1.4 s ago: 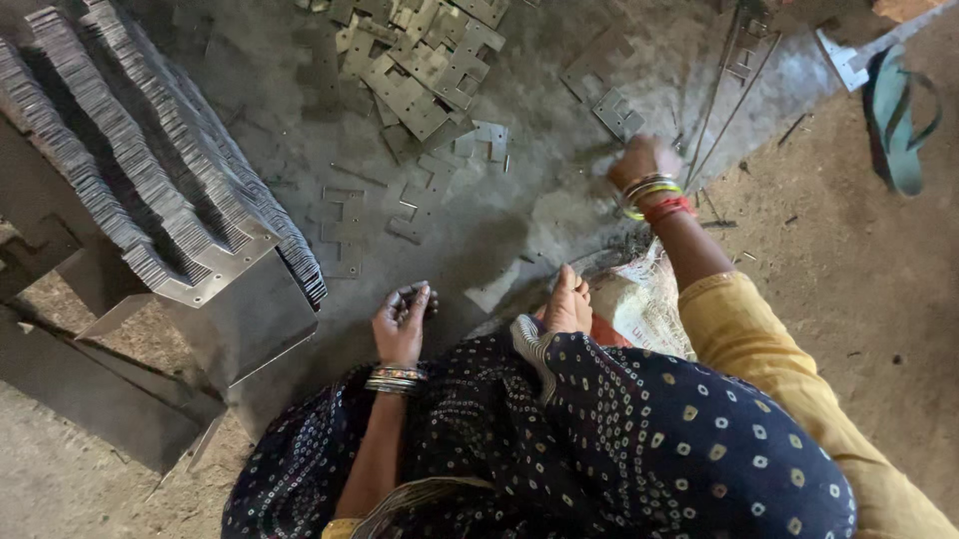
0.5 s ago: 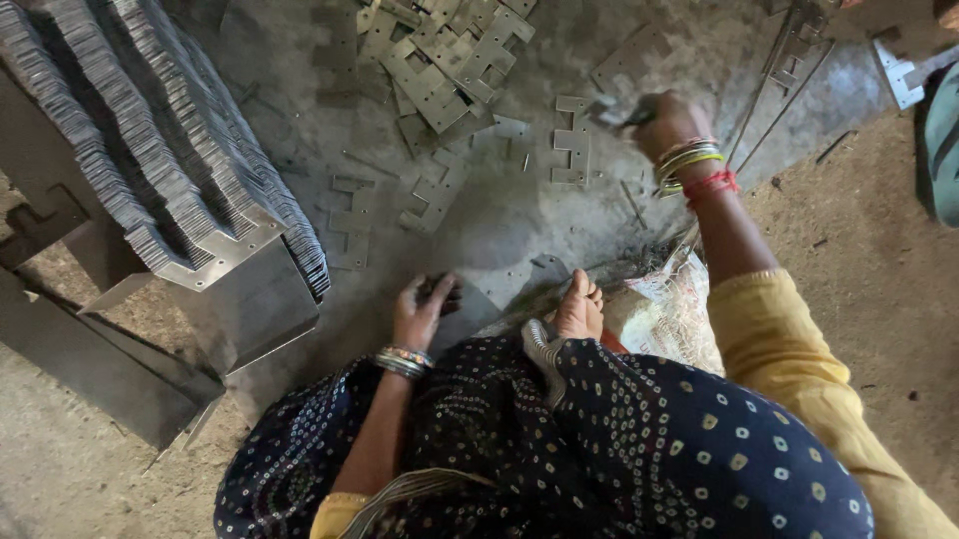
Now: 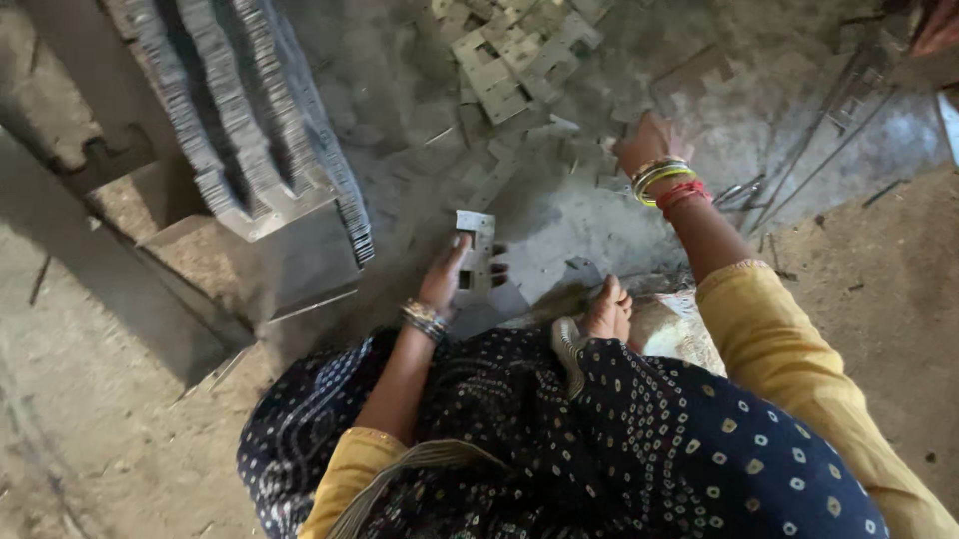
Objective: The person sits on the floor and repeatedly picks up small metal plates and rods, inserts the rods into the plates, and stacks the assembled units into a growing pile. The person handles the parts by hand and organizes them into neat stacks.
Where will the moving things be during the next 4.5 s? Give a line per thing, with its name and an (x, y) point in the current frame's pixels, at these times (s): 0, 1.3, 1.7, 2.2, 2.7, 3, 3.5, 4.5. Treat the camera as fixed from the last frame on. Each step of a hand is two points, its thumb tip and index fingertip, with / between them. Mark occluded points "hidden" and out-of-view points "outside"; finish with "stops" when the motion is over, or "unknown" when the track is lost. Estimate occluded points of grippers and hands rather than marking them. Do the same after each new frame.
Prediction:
bundle of notched metal plates: (477, 255) (408, 290) (424, 305) (433, 309) (436, 305) (444, 302) (461, 281) (484, 269)
notched metal plate: hidden (466, 216) (499, 206) (499, 206) (499, 206) hidden hidden hidden
notched metal plate: hidden hidden (541, 65) (541, 65) (541, 65) (598, 218) (685, 193) (685, 193)
left hand: (460, 236)/(495, 246) (405, 278)/(409, 263) (399, 281)/(437, 279) (417, 289)/(449, 297) (413, 286)/(446, 284) (414, 277)/(460, 284) (436, 257)/(471, 256) (445, 247)/(465, 243)
right hand: (615, 147)/(643, 127) (463, 223)/(463, 200) (433, 177)/(431, 139) (392, 97)/(384, 49) (481, 140)/(495, 90) (549, 159)/(577, 133) (533, 203)/(514, 172) (574, 221)/(560, 191)

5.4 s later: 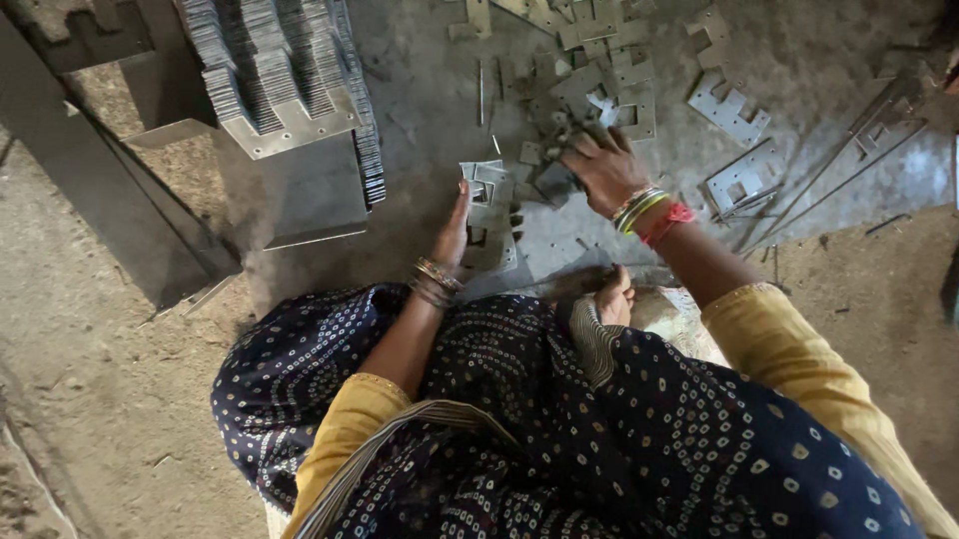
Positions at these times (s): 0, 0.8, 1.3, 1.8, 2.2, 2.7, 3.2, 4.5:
bundle of notched metal plates: (489, 217) (477, 213) (481, 221) (464, 218) (467, 227) (476, 220) (464, 218) (477, 224)
notched metal plate: hidden hidden (529, 172) (529, 172) (529, 172) (529, 172) (544, 160) hidden
left hand: (463, 187)/(510, 199) (451, 186)/(489, 193) (438, 189)/(486, 193) (419, 189)/(474, 189) (424, 195)/(476, 196) (454, 200)/(465, 193) (449, 193)/(472, 188) (467, 226)/(484, 227)
right hand: (590, 180)/(562, 157) (573, 170)/(594, 124) (557, 179)/(541, 145) (562, 137)/(552, 130) (548, 108)/(536, 62) (528, 147)/(552, 109) (540, 163)/(547, 133) (564, 170)/(577, 121)

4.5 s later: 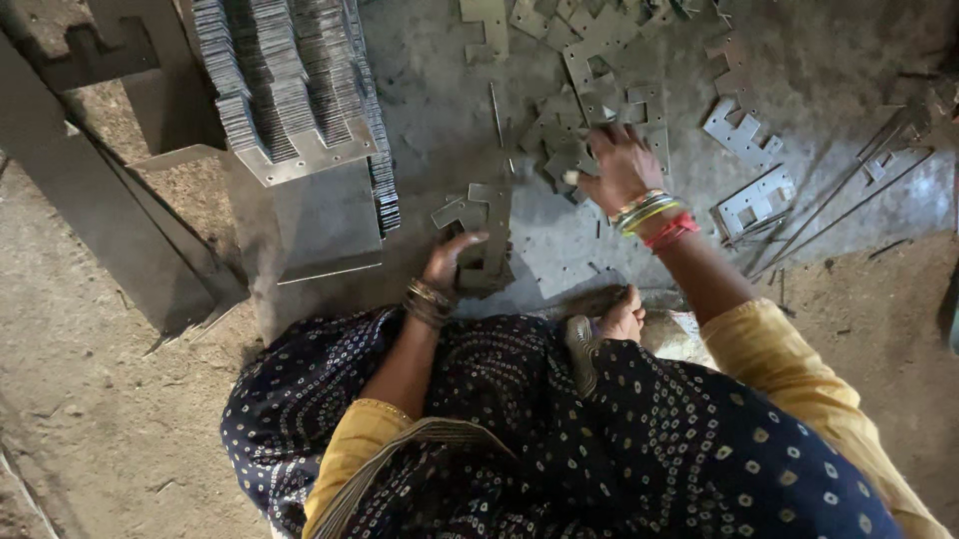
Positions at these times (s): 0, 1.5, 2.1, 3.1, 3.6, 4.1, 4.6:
notched metal plate: hidden hidden (642, 122) (642, 122) (632, 137) (538, 220) hidden
left hand: (472, 237)/(490, 238) (452, 220)/(469, 209) (462, 223)/(486, 220) (456, 215)/(477, 211) (462, 219)/(478, 211) (476, 229)/(490, 219) (465, 227)/(480, 225)
right hand: (570, 182)/(584, 134) (590, 128)/(619, 80) (545, 190)/(537, 164) (581, 198)/(574, 172) (619, 145)/(653, 126) (572, 203)/(564, 182) (578, 153)/(590, 118)

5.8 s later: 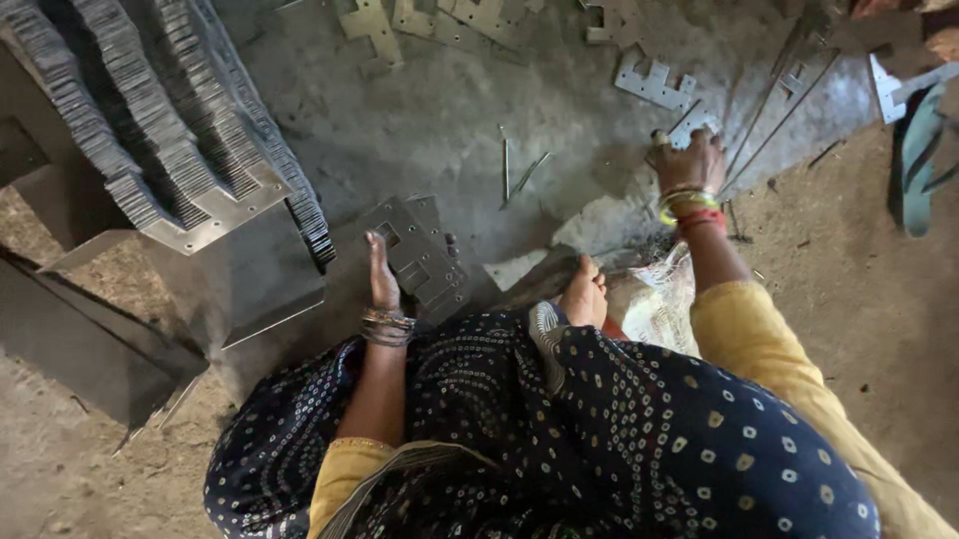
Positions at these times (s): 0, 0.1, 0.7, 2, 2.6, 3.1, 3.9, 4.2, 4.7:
bundle of notched metal plates: (420, 258) (423, 260) (417, 259) (434, 249) (432, 249) (419, 249) (450, 247) (438, 233) (478, 221)
notched metal plate: (691, 132) (688, 139) (674, 147) (586, 179) hidden hidden hidden hidden hidden
left hand: (372, 242)/(373, 226) (375, 240)/(376, 225) (372, 242)/(386, 224) (396, 234)/(417, 225) (391, 235)/(398, 220) (383, 242)/(408, 226) (423, 239)/(442, 227) (447, 236)/(430, 212) (469, 251)/(455, 217)
right hand: (655, 144)/(690, 136) (668, 144)/(701, 146) (665, 135)/(697, 144) (578, 163)/(576, 147) (615, 161)/(620, 153) (608, 188)/(610, 176) (484, 254)/(468, 211) (488, 230)/(489, 173) (472, 251)/(469, 215)

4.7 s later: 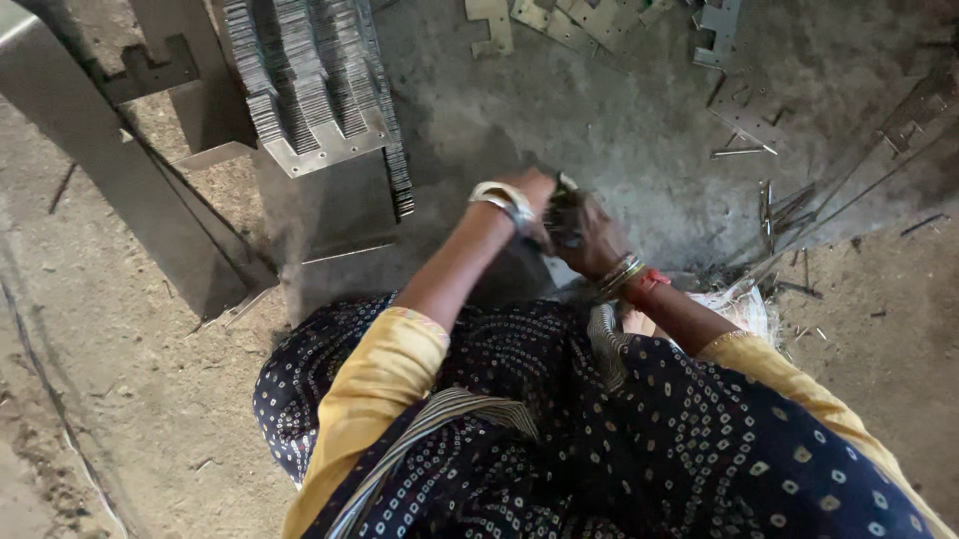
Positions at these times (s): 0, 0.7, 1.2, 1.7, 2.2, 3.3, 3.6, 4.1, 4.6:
bundle of notched metal plates: (560, 214) (531, 204) (522, 188) (471, 162) (480, 160) (349, 200) (335, 124) (344, 121) (354, 117)
left hand: (545, 240)/(540, 205) (514, 228)/(500, 174) (474, 211)/(475, 135) (428, 176)/(435, 125) (334, 173)/(299, 143) (296, 214)/(273, 174) (291, 170)/(225, 118) (290, 164)/(230, 109) (288, 146)/(262, 68)
right hand: (547, 242)/(553, 207) (551, 222)/(571, 165) (535, 200)/(535, 163) (499, 174)/(492, 149) (520, 185)/(511, 167) (405, 201)/(361, 166) (392, 150)/(404, 66) (369, 137)/(387, 41) (366, 158)/(389, 44)

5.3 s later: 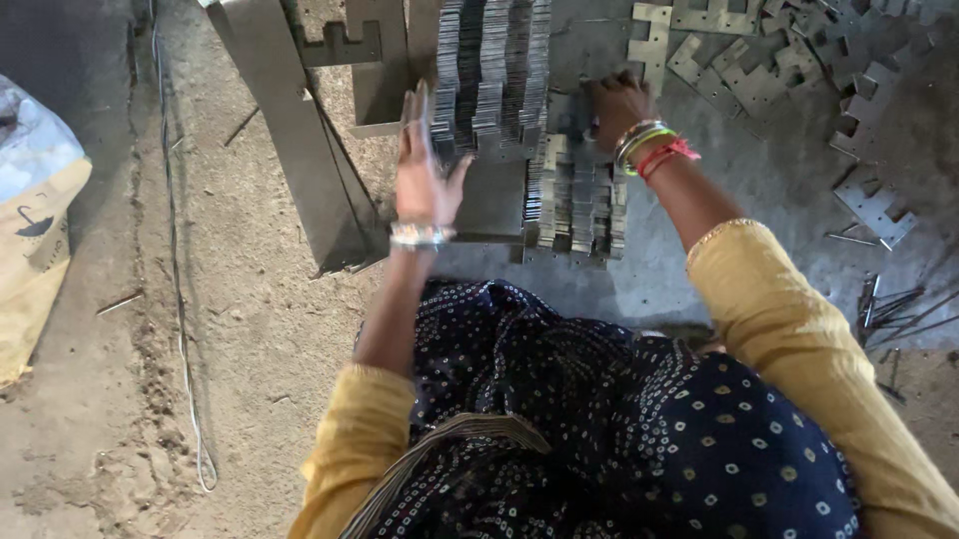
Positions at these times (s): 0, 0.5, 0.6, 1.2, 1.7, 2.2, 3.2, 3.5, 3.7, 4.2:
short stack of notched plates: (581, 198) (581, 198) (581, 198) (581, 198) (581, 198) (581, 198) (581, 198) (581, 198) (578, 209) (561, 216)
notched metal plate: (577, 108) (578, 116) (578, 117) (577, 133) (605, 114) (609, 127) (624, 128) (629, 97) (604, 99) (604, 99)
left hand: (469, 152)/(418, 93) (554, 272)/(529, 248) (539, 262)/(515, 245) (532, 257)/(522, 249) (531, 255)/(523, 249) (531, 255)/(525, 249) (533, 255)/(524, 250) stops
right hand: (595, 130)/(587, 87) (594, 146)/(594, 102) (594, 146)/(597, 106) (600, 153)/(591, 117) (619, 140)/(624, 108) (625, 155)/(632, 118) (634, 150)/(667, 126) (607, 144)/(610, 122) (593, 175)/(585, 151) (579, 234)/(579, 172)

